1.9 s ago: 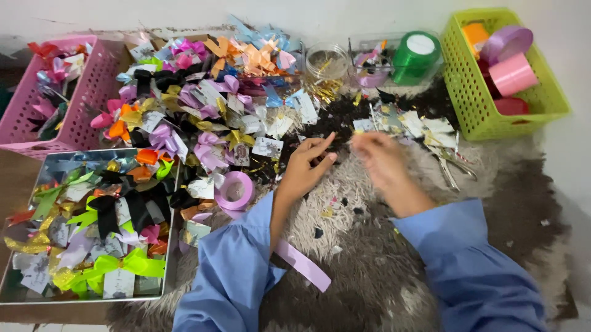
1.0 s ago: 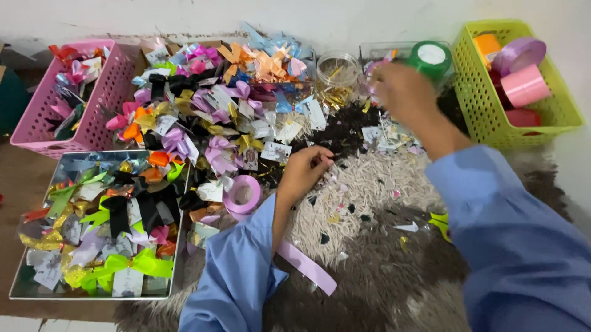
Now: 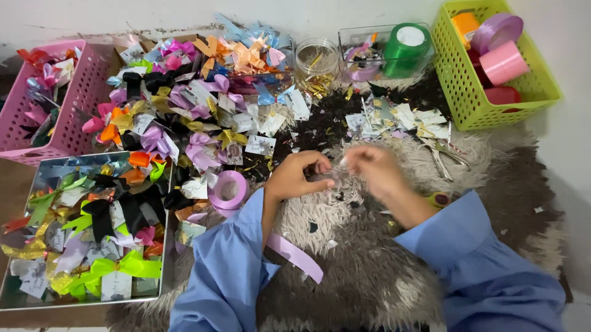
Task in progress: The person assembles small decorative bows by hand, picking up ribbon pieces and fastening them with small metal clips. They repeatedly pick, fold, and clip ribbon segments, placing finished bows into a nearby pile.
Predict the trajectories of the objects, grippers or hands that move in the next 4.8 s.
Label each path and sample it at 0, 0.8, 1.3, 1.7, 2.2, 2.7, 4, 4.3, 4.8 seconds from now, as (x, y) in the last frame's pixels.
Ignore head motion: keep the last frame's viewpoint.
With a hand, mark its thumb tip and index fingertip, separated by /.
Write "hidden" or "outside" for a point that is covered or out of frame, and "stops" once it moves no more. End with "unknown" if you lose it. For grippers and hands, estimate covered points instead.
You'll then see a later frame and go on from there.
white-headed pin: (386, 212) (383, 138) (392, 133) hidden hidden hidden hidden hidden hidden
left hand: (333, 183)/(330, 168) (391, 232)/(406, 227) (360, 204)/(366, 207) (337, 155)/(327, 137) (319, 143)/(316, 128) (338, 183)/(333, 150) (317, 169)/(317, 154) (316, 166)/(318, 154) (314, 159)/(312, 159)
right hand: (353, 160)/(348, 153) (389, 131)/(387, 129) (399, 126)/(399, 124) (346, 160)/(346, 151) (343, 141)/(337, 142) (385, 40)/(383, 48) (333, 148)/(332, 145) (348, 133)/(345, 133) (331, 179)/(331, 179)

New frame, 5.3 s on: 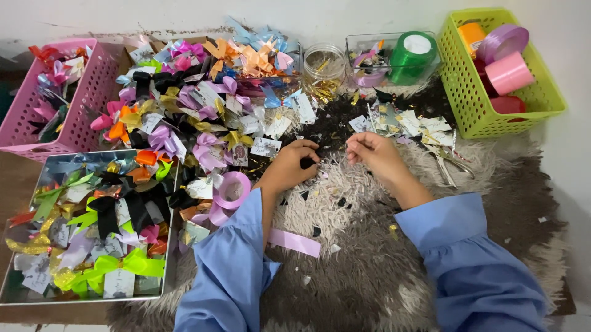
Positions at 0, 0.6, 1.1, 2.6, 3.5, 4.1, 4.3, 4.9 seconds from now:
left hand: (315, 166)/(317, 161) (312, 147)/(314, 145) (332, 165)/(334, 159) (321, 182)/(322, 172) (311, 153)/(316, 154) (321, 166)/(317, 153) (317, 179)/(316, 168) (305, 140)/(306, 139)
right hand: (353, 144)/(349, 142) (332, 168)/(328, 167) (335, 157)/(333, 154) (342, 152)/(342, 148) (337, 160)/(336, 154) stops

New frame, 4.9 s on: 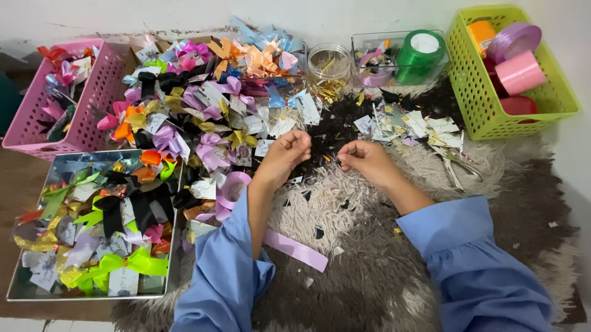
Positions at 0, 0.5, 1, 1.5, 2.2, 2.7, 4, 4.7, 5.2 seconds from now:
orange-headed pin: (327, 159) (327, 159) (327, 159) (327, 159) hidden hidden (321, 147) hidden hidden
left hand: (309, 140)/(310, 139) (335, 155)/(336, 147) (316, 148)/(318, 131) (320, 161)/(320, 138) (319, 148)/(322, 149) (319, 148)/(320, 150) (307, 142)/(310, 138) (331, 194)/(330, 188) (328, 170)/(333, 166)
right hand: (342, 157)/(341, 152) (337, 155)/(339, 148) (400, 53)/(400, 59) (354, 78)/(357, 74) (337, 145)/(338, 142) (326, 233)/(322, 223) (333, 228)/(325, 227) (340, 200)/(340, 200) (344, 190)/(342, 190)

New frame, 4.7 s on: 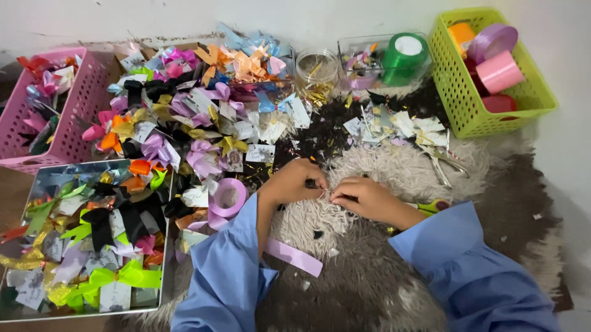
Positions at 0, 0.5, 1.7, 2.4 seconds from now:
left hand: (325, 196)/(324, 190) (322, 172)/(326, 168) (332, 178)/(335, 171) (334, 185)/(335, 177)
right hand: (334, 201)/(335, 202) (338, 191)/(336, 191) (339, 185)/(337, 182) (351, 175)/(349, 177)

